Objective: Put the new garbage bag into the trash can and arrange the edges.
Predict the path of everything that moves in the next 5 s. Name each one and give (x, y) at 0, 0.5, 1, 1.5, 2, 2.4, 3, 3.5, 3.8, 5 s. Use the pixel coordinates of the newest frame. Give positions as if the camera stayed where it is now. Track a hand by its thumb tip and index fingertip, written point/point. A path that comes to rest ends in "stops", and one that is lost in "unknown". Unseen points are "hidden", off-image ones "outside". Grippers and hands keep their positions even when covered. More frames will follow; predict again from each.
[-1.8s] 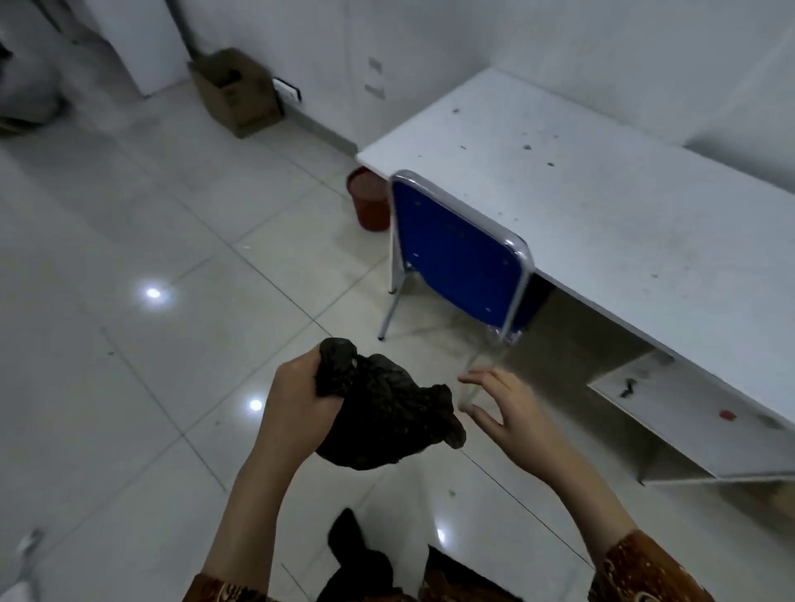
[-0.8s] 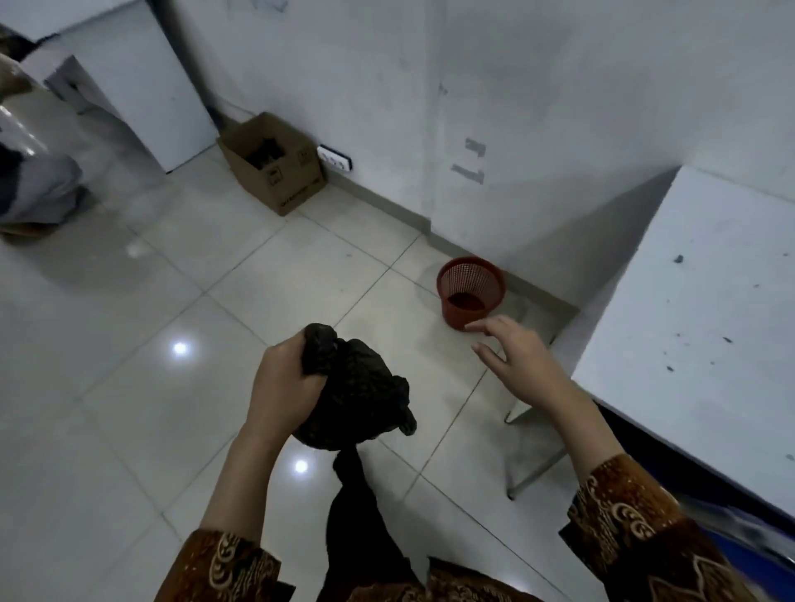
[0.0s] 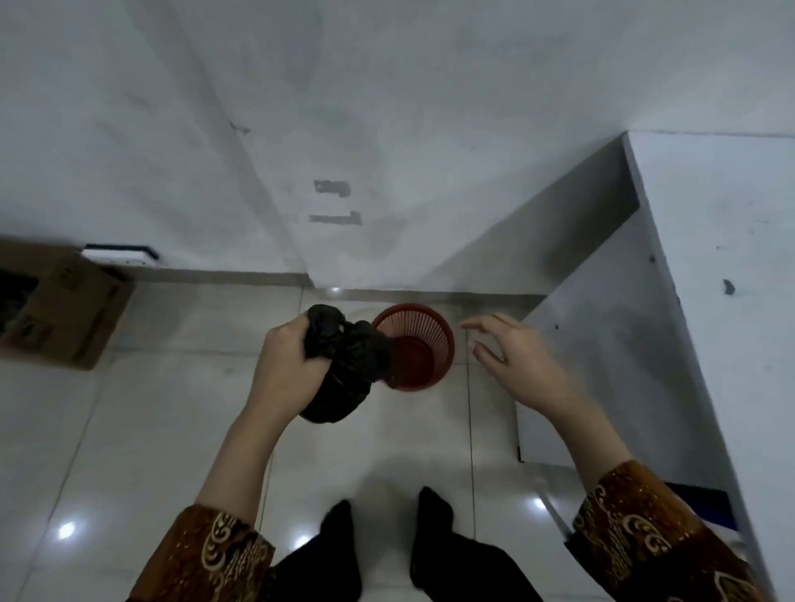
black plastic garbage bag: (345, 362) (384, 301) (392, 318) (407, 330) (395, 330) (400, 336) (410, 330) (407, 323) (415, 322) (394, 329)
left hand: (329, 338)/(337, 331) (383, 280)/(386, 282) (376, 308)/(377, 308) (393, 323)/(389, 286) (374, 303)/(373, 313) (368, 291)/(373, 303) (359, 299)/(365, 297) (350, 297)/(358, 293) (344, 298)/(347, 296) (349, 291)/(353, 294)
right hand: (470, 343)/(460, 326) (399, 318)/(401, 284) (422, 299)/(414, 300) (425, 299)/(417, 300) (432, 305)/(427, 290) (401, 319)/(395, 312) (420, 311)/(414, 311) (444, 290)/(437, 296) (462, 288)/(451, 295) (434, 334)/(440, 329)

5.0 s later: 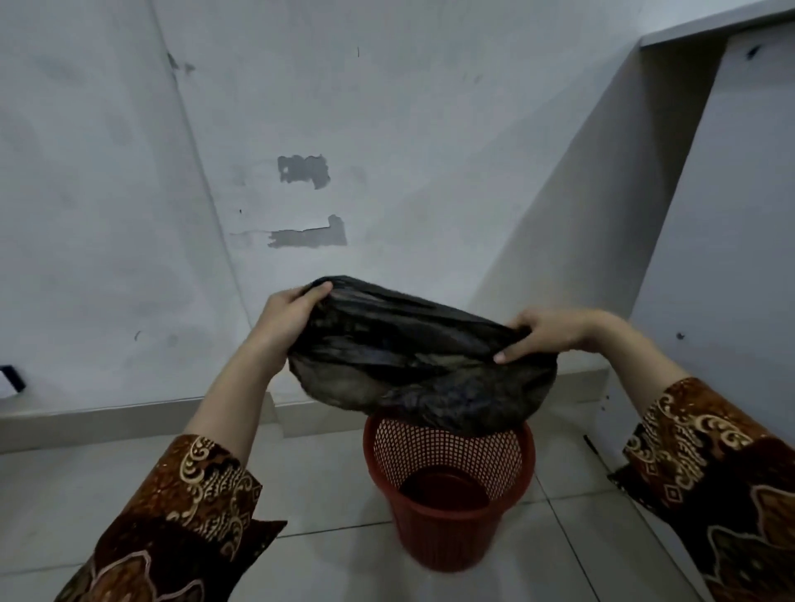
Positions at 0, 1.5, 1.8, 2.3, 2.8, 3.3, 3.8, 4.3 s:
black plastic garbage bag: (420, 360) (433, 413) (438, 393) (443, 425) (423, 424) (427, 431) (439, 436) (436, 436)
left hand: (333, 284)/(339, 295) (365, 353)/(373, 368) (361, 326)/(369, 335) (355, 376)/(352, 382) (412, 405)/(417, 387) (418, 403)/(414, 369) (405, 429)/(406, 385) (413, 405)/(400, 377)
right hand: (494, 358)/(500, 358) (512, 396)/(504, 386) (530, 354)/(528, 331) (518, 399)/(521, 370) (465, 404)/(476, 398) (453, 382)/(455, 376) (487, 415)/(488, 371) (470, 388)/(469, 380)

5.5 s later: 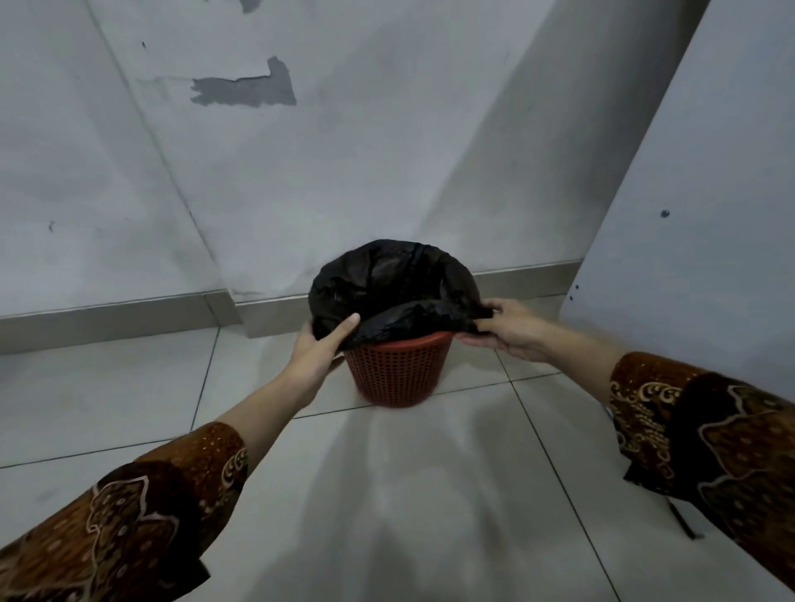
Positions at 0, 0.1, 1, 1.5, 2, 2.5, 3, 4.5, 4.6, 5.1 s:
black plastic garbage bag: (393, 292) (390, 290) (391, 307) (386, 308) (397, 309) stops
red mesh trash can: (397, 360) (396, 358) (384, 371) (378, 376) (387, 370) stops
left hand: (357, 317)/(342, 311) (360, 328)/(339, 317) (391, 389)/(391, 382) (422, 388)/(420, 414) (435, 369)/(454, 373) (434, 377)/(446, 375) (437, 364)/(444, 375) (436, 362)/(447, 372) (438, 359)/(445, 369) (443, 354)/(438, 373)
right hand: (466, 330)/(467, 310) (463, 337)/(465, 311) (422, 351)/(424, 359) (401, 362)/(401, 377) (416, 384)/(424, 398) (440, 372)/(454, 382) (436, 368)/(436, 380) (438, 353)/(440, 371) (437, 357)/(440, 376) (435, 364)/(433, 382)

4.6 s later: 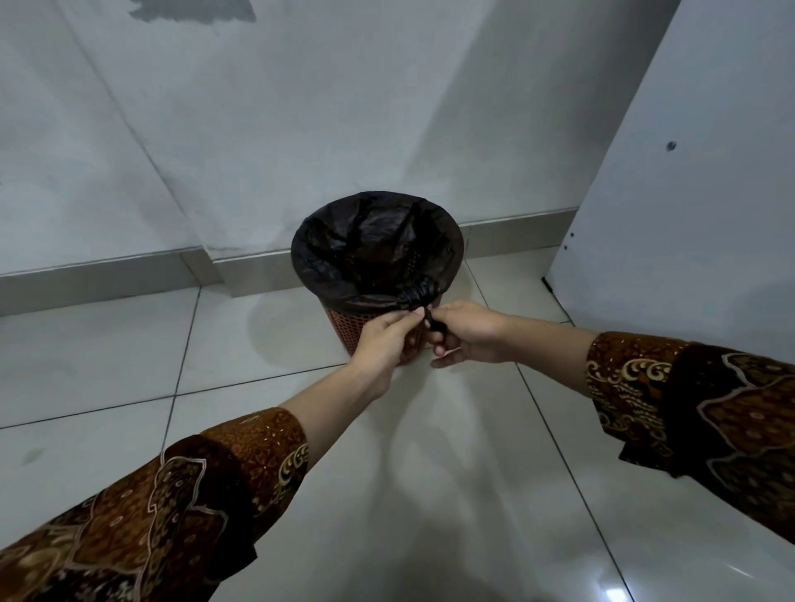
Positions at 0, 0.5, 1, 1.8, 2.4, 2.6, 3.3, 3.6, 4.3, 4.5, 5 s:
black plastic garbage bag: (376, 251) (376, 252) (374, 252) (366, 241) (369, 237) (373, 238) (384, 235) (388, 233) (395, 237) stops
red mesh trash can: (370, 323) (370, 322) (368, 322) (364, 309) (380, 307) (382, 310) (390, 308) (393, 307) (397, 311) stops
left hand: (425, 309)/(432, 319) (430, 303)/(424, 324) (417, 312)/(416, 318) (376, 282)/(379, 291) (362, 277)/(362, 283) (366, 278)/(366, 283) (349, 263)/(360, 276) (360, 272)/(357, 272) (341, 267)/(332, 265) (343, 261)/(335, 261) (335, 248)/(348, 254)
right hand: (423, 307)/(426, 326) (421, 314)/(419, 333) (437, 294)/(432, 293) (407, 275)/(419, 283) (423, 247)/(436, 256) (425, 259)/(428, 266) (427, 270)/(435, 265) (418, 271)/(430, 269) (443, 258)/(450, 261) (452, 254)/(462, 257) (450, 262)/(463, 265)

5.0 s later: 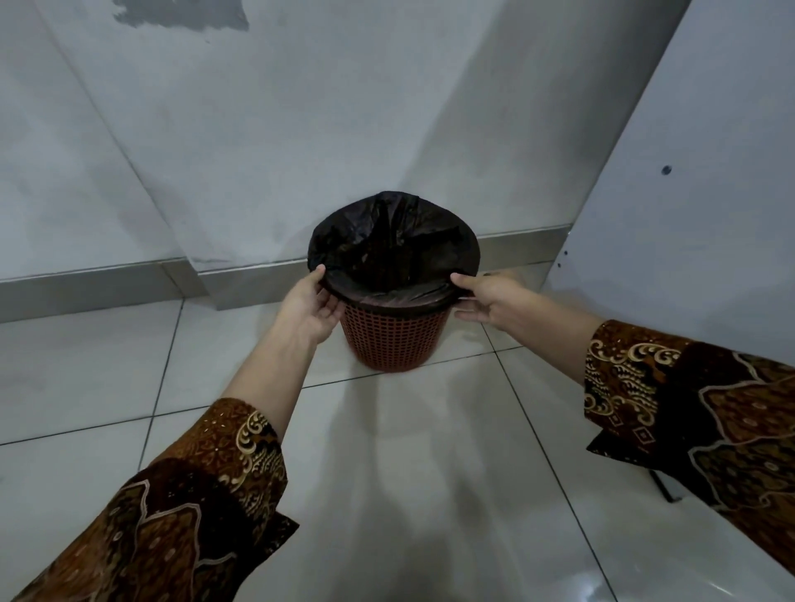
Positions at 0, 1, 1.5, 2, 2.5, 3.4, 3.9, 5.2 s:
black plastic garbage bag: (393, 253) (379, 246) (378, 246) (373, 254) (368, 254) (360, 251) (371, 250) (381, 256)
red mesh trash can: (394, 330) (389, 323) (389, 322) (378, 328) (377, 329) (374, 326) (379, 326) (382, 332)
left hand: (328, 264)/(341, 271) (378, 295)/(377, 295) (376, 292)/(373, 293) (329, 289)/(331, 289) (352, 279)/(356, 304) (357, 298)/(351, 298) (352, 292)/(353, 294) (315, 261)/(318, 283)
right hand: (446, 280)/(458, 284) (431, 270)/(432, 277) (432, 281)/(463, 271) (436, 263)/(444, 277) (430, 282)/(457, 269) (427, 271)/(431, 272) (427, 288)/(430, 280) (442, 284)/(441, 284)

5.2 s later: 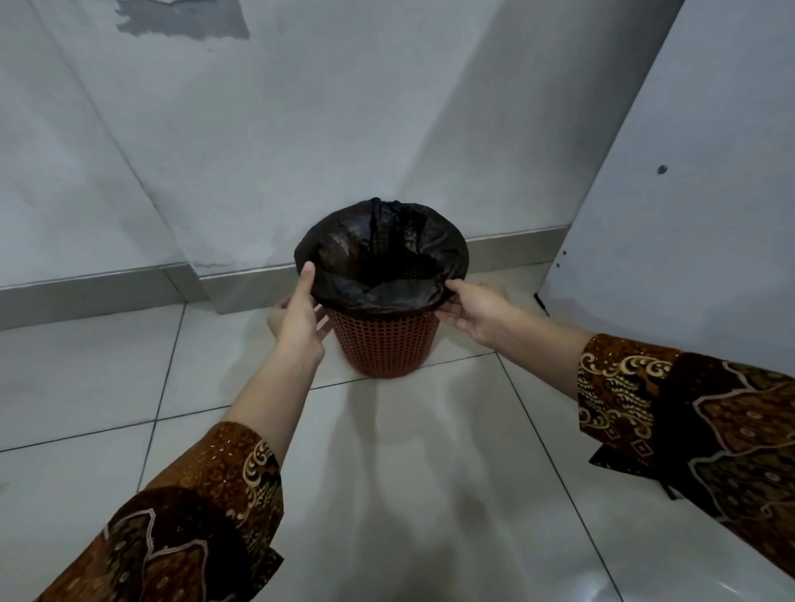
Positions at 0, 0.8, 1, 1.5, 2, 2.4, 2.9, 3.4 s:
left hand: (316, 264)/(319, 286) (343, 305)/(333, 314) (340, 303)/(329, 311) (361, 247)/(332, 231) (433, 320)/(414, 284) (417, 310)/(413, 304) (339, 274)/(315, 253) (318, 295)/(318, 306)
right hand: (442, 285)/(441, 286) (433, 273)/(432, 288) (432, 287)/(453, 281) (433, 290)/(455, 278) (429, 282)/(436, 285) (448, 262)/(445, 270) (448, 274)/(454, 261) (442, 261)/(450, 278)

